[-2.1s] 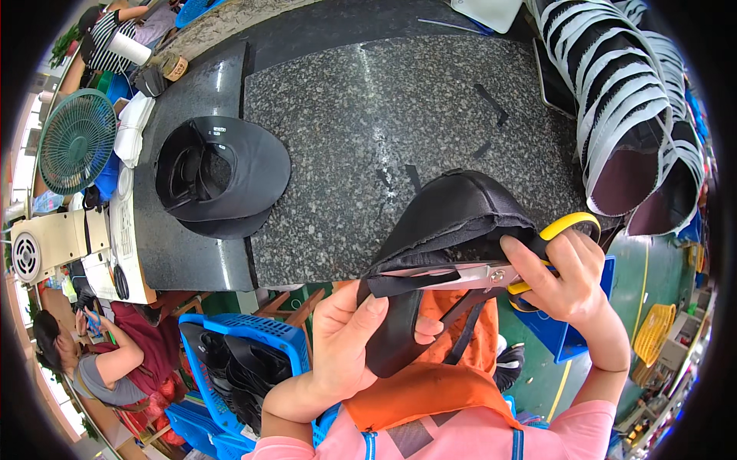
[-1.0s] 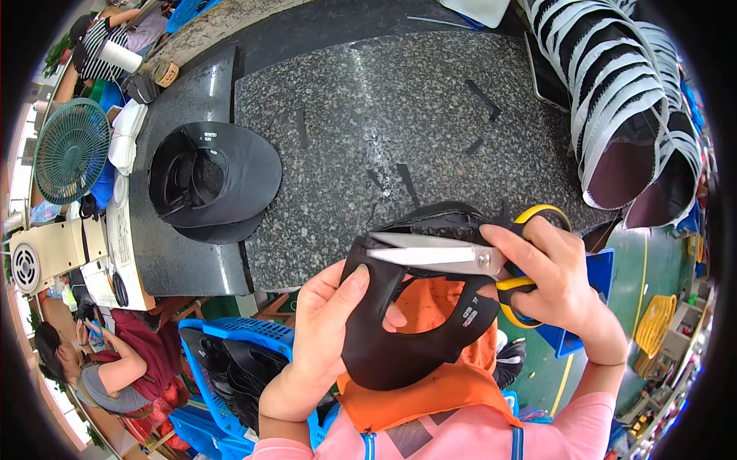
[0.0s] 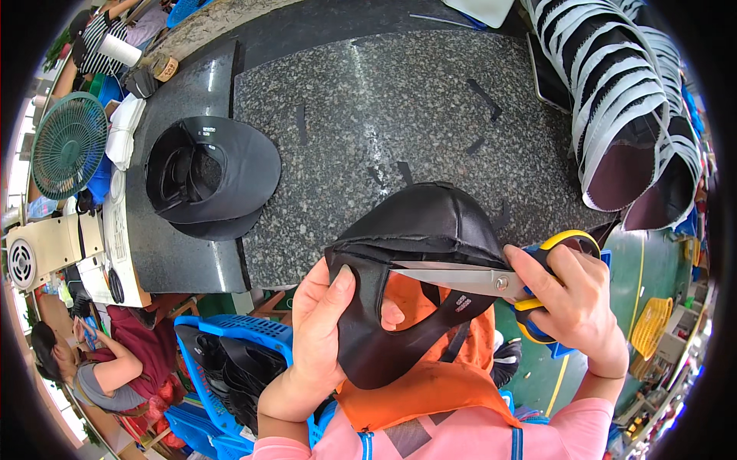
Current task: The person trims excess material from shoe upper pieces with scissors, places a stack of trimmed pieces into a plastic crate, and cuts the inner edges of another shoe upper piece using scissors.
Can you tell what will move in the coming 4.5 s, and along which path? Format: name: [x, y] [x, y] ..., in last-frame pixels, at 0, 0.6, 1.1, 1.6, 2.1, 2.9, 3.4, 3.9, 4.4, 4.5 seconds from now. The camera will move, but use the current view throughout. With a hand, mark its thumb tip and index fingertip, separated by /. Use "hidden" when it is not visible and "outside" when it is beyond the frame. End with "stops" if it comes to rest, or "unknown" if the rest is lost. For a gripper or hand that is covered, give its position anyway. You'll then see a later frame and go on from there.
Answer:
yellow-handled scissors: [502, 282] [530, 280] [532, 278] [516, 276] [505, 277] [483, 212] [463, 217] [492, 266] stops
black leather shoe upper: [405, 276] [405, 296] [390, 300] [384, 316] [381, 320] [390, 267] [380, 278] [354, 284] [359, 287] [358, 291]
left hand: [342, 271]/[365, 252] [373, 309]/[370, 289] [346, 308]/[342, 306] [342, 309]/[334, 308] [343, 304]/[341, 302] [334, 253]/[328, 216] [402, 261]/[403, 213] [400, 287]/[397, 205] [398, 303]/[409, 230] [398, 304]/[404, 228]
right hand: [529, 302]/[513, 248] [530, 345]/[518, 268] [538, 305]/[538, 252] [529, 300]/[515, 253] [520, 291]/[503, 248] [461, 271]/[484, 199] [452, 267]/[447, 222] [505, 286]/[504, 241] [515, 282]/[508, 231] [518, 283]/[504, 234]

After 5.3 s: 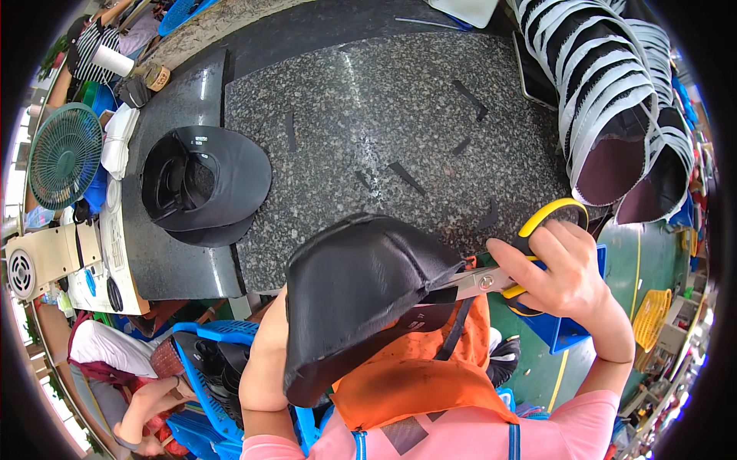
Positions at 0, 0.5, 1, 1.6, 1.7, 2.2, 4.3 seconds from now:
yellow-handled scissors: [486, 281] [497, 291] [497, 283] [479, 249] [475, 250] [466, 250] [494, 277]
black leather shoe upper: [363, 299] [383, 327] [371, 321] [365, 275] [378, 274] [393, 274] [412, 283]
left hand: [371, 302]/[369, 235] [363, 334]/[371, 247] [313, 262]/[374, 243] [352, 251]/[358, 212] [345, 247]/[357, 206] [373, 262]/[367, 215] [373, 234]/[383, 222]
right hand: [513, 285]/[498, 245] [517, 293]/[503, 252] [527, 267]/[507, 244] [509, 264]/[496, 225] [498, 271]/[491, 225] [489, 246]/[487, 209] [519, 274]/[507, 244]

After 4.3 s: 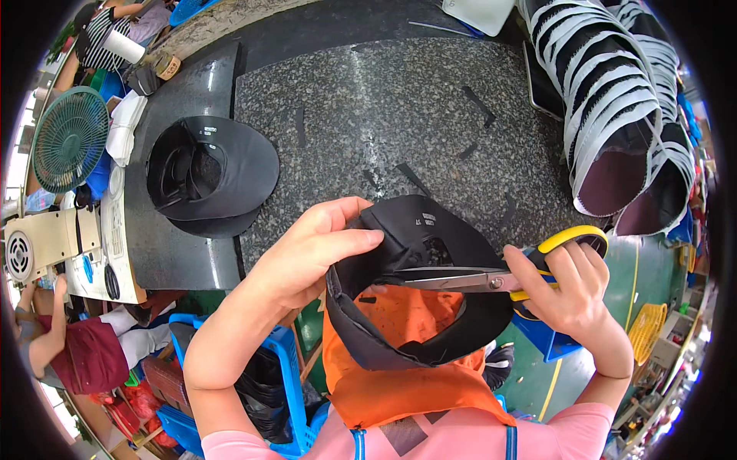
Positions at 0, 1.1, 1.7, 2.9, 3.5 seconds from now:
yellow-handled scissors: [496, 281] [510, 301] [510, 310] [508, 309] [510, 327]
black leather shoe upper: [417, 282] [429, 296] [435, 316] [437, 337] [430, 332]
left hand: [381, 232]/[390, 221] [401, 265]/[397, 234] [412, 283]/[417, 251] [428, 299]/[437, 273] [416, 299]/[429, 272]
right hand: [521, 279]/[511, 249] [526, 296]/[523, 265] [531, 302]/[522, 274] [545, 295]/[513, 271] [531, 289]/[505, 288]

